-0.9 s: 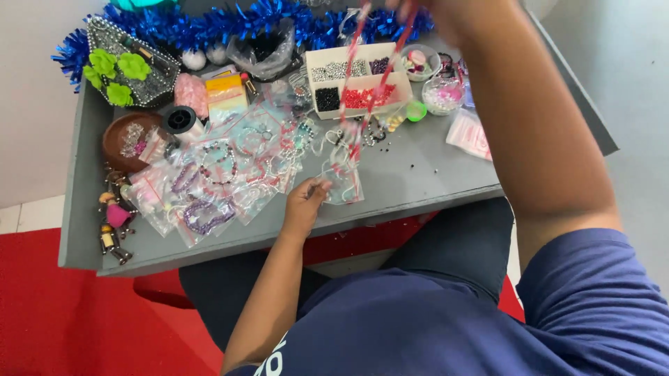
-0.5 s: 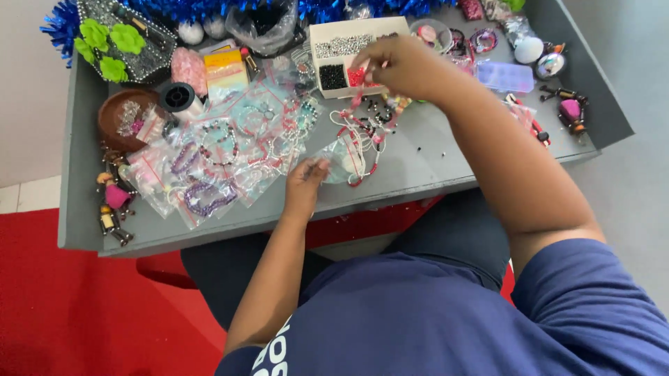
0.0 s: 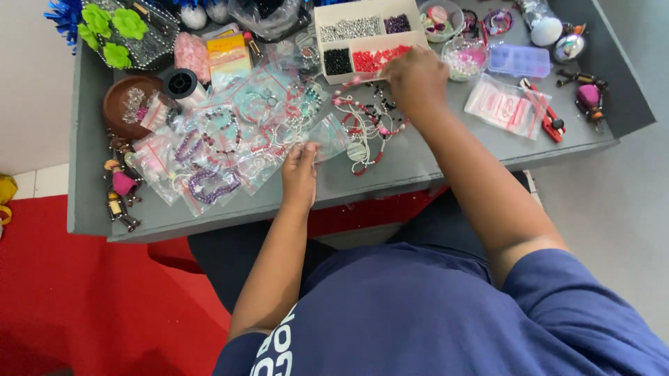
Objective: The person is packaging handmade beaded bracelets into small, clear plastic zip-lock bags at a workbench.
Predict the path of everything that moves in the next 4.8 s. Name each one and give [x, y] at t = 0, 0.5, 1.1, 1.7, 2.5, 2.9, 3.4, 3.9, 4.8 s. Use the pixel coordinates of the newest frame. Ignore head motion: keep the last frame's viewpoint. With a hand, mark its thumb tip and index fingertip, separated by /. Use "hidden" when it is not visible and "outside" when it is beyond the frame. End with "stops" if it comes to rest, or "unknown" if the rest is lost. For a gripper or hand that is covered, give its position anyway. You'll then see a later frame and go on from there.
small clear zip-lock bag: [328, 139] [331, 141] [330, 142] [332, 142] [343, 161] [264, 136] [294, 114] [347, 154] [314, 150]
red, black and white beaded necklace with round pendant: [371, 123] [370, 122] [401, 54] [406, 80] [416, 111] [397, 93] [384, 144] [376, 159] [377, 138]
left hand: [309, 146]/[316, 145] [315, 143]/[321, 148] [314, 148]/[320, 147] [315, 147]/[322, 148] [346, 152]/[348, 145] [273, 126]/[274, 125] [294, 131]/[310, 107] [334, 149]/[349, 139] [309, 143]/[325, 138]
right hand: [402, 74]/[388, 73] [384, 94]/[383, 101] [423, 38]/[416, 1] [421, 69]/[403, 72] [465, 73]/[450, 14] [496, 66]/[490, 28] [407, 149]/[389, 142] [371, 130]/[363, 118] [401, 124]/[394, 92]

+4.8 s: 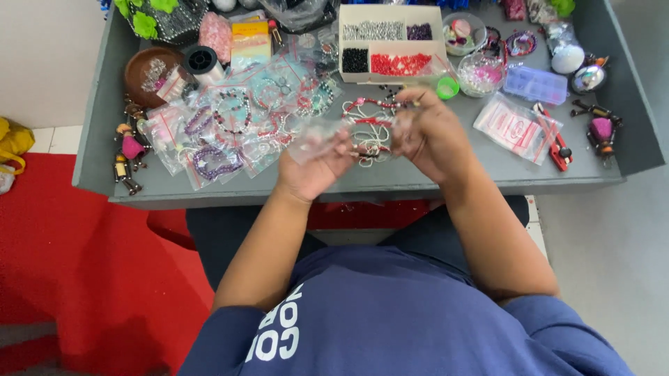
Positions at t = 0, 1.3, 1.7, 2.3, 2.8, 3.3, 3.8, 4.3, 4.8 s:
small clear zip-lock bag: [317, 141] [356, 138] [346, 148] [346, 162] [370, 150] [366, 152] [367, 153] [369, 160] [364, 159]
red, black and white beaded necklace with round pendant: [376, 136] [389, 133] [389, 121] [367, 148] [387, 131] [382, 140] [389, 113] [371, 133] [369, 148]
left hand: [313, 134]/[329, 131] [329, 134]/[342, 147] [338, 145]/[338, 162] [355, 154]/[349, 160] [346, 144]/[346, 144] [383, 159]/[366, 134] [373, 162]/[364, 146] [376, 170]/[365, 163] [380, 165]/[363, 167]
right hand: [404, 127]/[402, 95] [386, 133]/[379, 128] [391, 128]/[384, 108] [361, 156]/[354, 146] [391, 126]/[394, 131] [384, 132]/[392, 138] [405, 110]/[391, 97] [384, 125]/[368, 112] [369, 158]/[361, 133]

